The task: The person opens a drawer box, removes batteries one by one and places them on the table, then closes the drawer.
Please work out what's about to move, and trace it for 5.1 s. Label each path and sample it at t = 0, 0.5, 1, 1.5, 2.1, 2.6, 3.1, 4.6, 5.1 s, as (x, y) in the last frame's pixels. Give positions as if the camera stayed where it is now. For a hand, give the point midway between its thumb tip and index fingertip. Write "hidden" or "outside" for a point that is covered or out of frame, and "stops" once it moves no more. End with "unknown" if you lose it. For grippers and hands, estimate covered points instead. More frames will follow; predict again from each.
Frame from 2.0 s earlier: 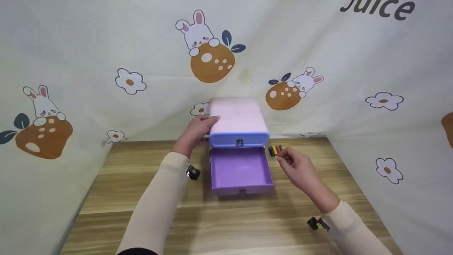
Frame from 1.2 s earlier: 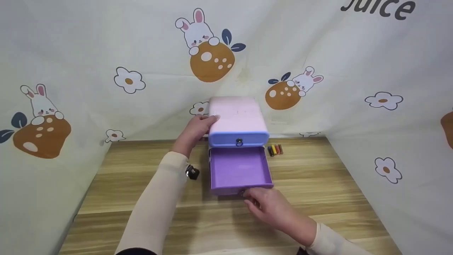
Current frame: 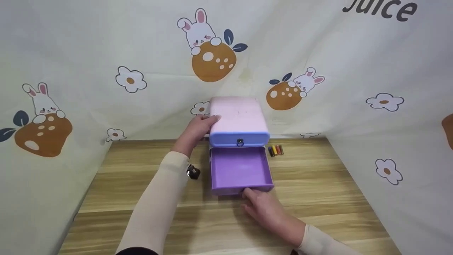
purple plastic drawer: (241, 174) (242, 174) (241, 174) (241, 172) (241, 171) (241, 170) (241, 168) (240, 165) (240, 163)
right hand: (241, 204) (241, 203) (239, 204) (238, 203) (236, 200) (235, 199) (235, 196) (233, 189) (234, 187)

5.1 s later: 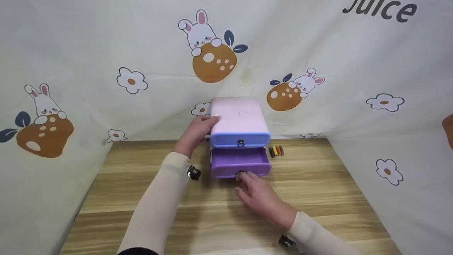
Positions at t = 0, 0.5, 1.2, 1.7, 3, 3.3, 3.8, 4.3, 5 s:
purple plastic drawer: (241, 164) (240, 163) (240, 162) (239, 160) (239, 158) (238, 157) (238, 156) stops
right hand: (234, 187) (235, 185) (234, 182) (235, 180) (233, 175) (233, 174) (232, 173) stops

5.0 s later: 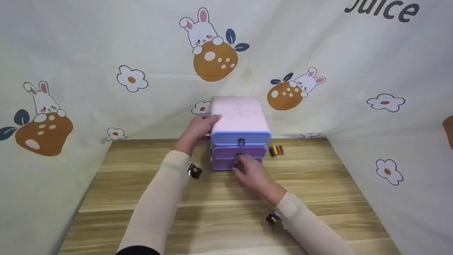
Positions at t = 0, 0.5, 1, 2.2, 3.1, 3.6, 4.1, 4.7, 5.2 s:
right hand: (232, 169) (233, 166) (236, 162) (232, 178) (233, 178) (233, 177) stops

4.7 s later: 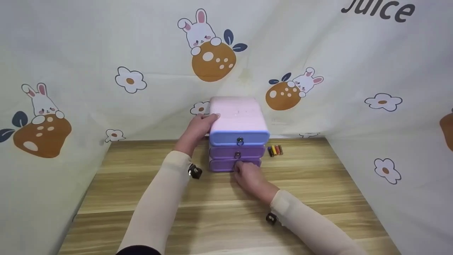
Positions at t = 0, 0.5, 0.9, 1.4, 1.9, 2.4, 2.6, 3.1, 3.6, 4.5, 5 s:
right hand: (234, 174) (234, 175) (234, 176) (234, 177) (235, 178) (236, 181) (236, 182) (236, 182) (237, 184) (238, 187) (239, 189)

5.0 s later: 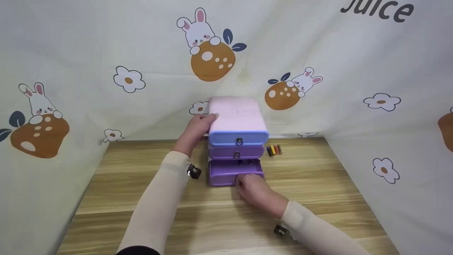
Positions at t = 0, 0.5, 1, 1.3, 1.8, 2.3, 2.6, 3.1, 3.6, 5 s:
purple plastic drawer: (235, 173) (236, 174) (236, 174) (236, 176) (236, 177) (236, 177) (236, 178) (237, 179) (238, 181) (237, 183)
right hand: (238, 189) (238, 190) (239, 192) (239, 194) (240, 198) (240, 199) (240, 200) (239, 204) (240, 209) (238, 216)

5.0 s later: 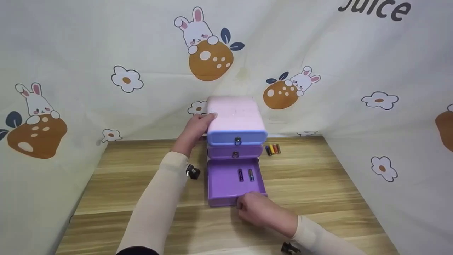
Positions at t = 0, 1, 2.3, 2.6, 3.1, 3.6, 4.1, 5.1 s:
right hand: (237, 215) (236, 218) (234, 186) (232, 181) stops

